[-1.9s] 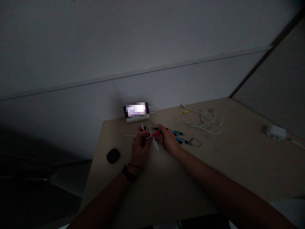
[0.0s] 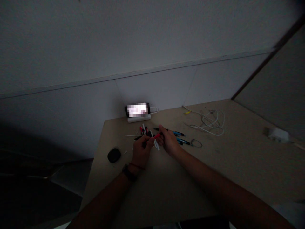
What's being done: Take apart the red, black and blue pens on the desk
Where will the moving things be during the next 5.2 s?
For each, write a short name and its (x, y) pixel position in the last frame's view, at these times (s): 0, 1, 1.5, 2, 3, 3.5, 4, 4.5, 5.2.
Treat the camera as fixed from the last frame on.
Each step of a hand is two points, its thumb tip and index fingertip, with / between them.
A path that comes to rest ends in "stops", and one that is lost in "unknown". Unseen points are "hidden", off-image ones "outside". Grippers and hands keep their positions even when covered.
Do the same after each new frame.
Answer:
red pen with black grip: (154, 137) (154, 138) (155, 138) (155, 138) (154, 138) (150, 134) (150, 135) (151, 139) (148, 140)
left hand: (153, 138)/(153, 145) (154, 140)/(155, 138) (152, 137)/(153, 144) (156, 142)/(155, 139) (156, 140)/(154, 139) (154, 138)/(151, 133) (154, 139)/(155, 137) (154, 140)/(155, 143) (152, 138)/(153, 142)

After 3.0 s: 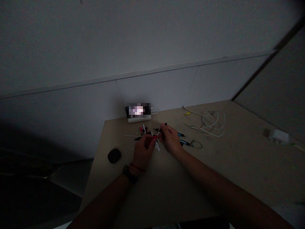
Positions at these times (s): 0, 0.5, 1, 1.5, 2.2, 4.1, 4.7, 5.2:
red pen with black grip: (154, 138) (151, 135) (150, 136) (151, 140) (148, 140) stops
left hand: (156, 140)/(154, 139) (154, 139)/(151, 133) (154, 140)/(156, 138) (155, 140)/(155, 144) (152, 139)/(153, 142) stops
right hand: (162, 124)/(160, 134) (153, 133)/(151, 139) (153, 133)/(150, 135) (157, 130)/(155, 134) (157, 128)/(157, 126) (158, 128)/(159, 133) (153, 137)/(151, 138) (152, 136)/(151, 141)

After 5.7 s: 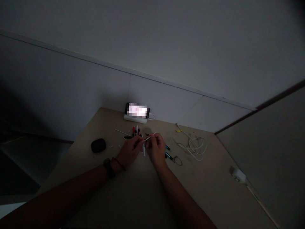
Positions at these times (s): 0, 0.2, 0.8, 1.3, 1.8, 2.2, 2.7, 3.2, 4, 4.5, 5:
red pen with black grip: (139, 143) (139, 143) (141, 141) (142, 143) (142, 140) (150, 135) (148, 135) (143, 138) (142, 146) (138, 145) (136, 138)
white pen refill: (150, 137) (156, 135) hidden hidden hidden hidden hidden hidden hidden hidden hidden
left hand: (145, 142)/(144, 146) (144, 141)/(144, 146) (141, 138)/(144, 144) (137, 136)/(142, 136) (138, 136)/(142, 136) (138, 136)/(142, 136) (140, 137)/(143, 137) (142, 137)/(143, 141) (144, 140)/(141, 148) (140, 136)/(140, 144) (140, 137)/(134, 139)
right hand: (152, 135)/(150, 139) (160, 132)/(159, 135) (144, 139)/(144, 142) (137, 145)/(136, 144) (141, 140)/(140, 142) (152, 134)/(150, 135) (149, 135)/(148, 136) (145, 137)/(143, 138) (145, 138)/(142, 140) (145, 140)/(139, 137) (149, 137)/(144, 141)

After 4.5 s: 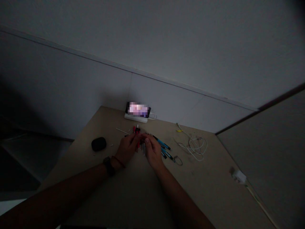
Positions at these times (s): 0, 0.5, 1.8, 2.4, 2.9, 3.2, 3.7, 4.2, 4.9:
red pen with black grip: (138, 144) (137, 137) (134, 136) stops
blue pen with black grip: (163, 154) (163, 154) (163, 154) (163, 154) (163, 154) hidden hidden hidden (159, 147)
left hand: (140, 135)/(140, 143) (140, 137)/(135, 138) (127, 129)/(131, 133) (132, 131)/(132, 132) (135, 134)/(134, 132) (136, 134)/(134, 132) (135, 132)/(134, 130) (136, 139)/(134, 134) (132, 146)/(134, 144)
right hand: (146, 140)/(140, 136) (149, 136)/(144, 140) (147, 136)/(144, 137) (141, 145)/(143, 139) (144, 143)/(147, 139) (150, 145)/(152, 141) (151, 145)/(153, 142) (154, 145)/(155, 143) (158, 144)/(158, 139)

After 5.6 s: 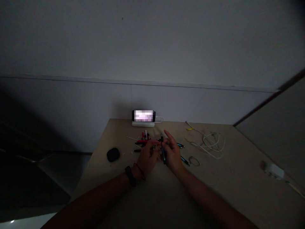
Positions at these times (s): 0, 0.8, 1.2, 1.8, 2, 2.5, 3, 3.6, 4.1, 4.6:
blue pen with black grip: (163, 153) (162, 152) (160, 147) (151, 146) (149, 147) (149, 147) (147, 147) stops
left hand: (159, 148)/(159, 144) (162, 152)/(160, 141) (165, 149)/(166, 140) (162, 141)/(159, 147) (160, 140)/(159, 153) (158, 140)/(158, 156) (155, 139)/(156, 155) (154, 137)/(154, 155) stops

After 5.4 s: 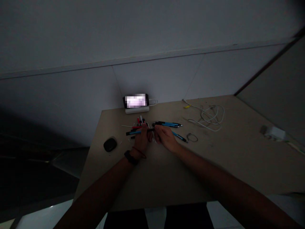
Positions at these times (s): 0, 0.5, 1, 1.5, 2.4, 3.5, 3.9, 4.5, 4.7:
blue pen with black grip: (140, 132) (139, 132) (138, 131) (138, 131) (143, 133) (152, 130) (145, 132) (144, 127) (141, 127)
right hand: (156, 126)/(157, 138) (155, 126)/(155, 131) (156, 124)/(154, 122) (156, 126)/(154, 127) (154, 127)/(156, 136) (158, 123)/(159, 131) (158, 121)/(160, 131) (161, 119)/(160, 136) (165, 117)/(159, 134)

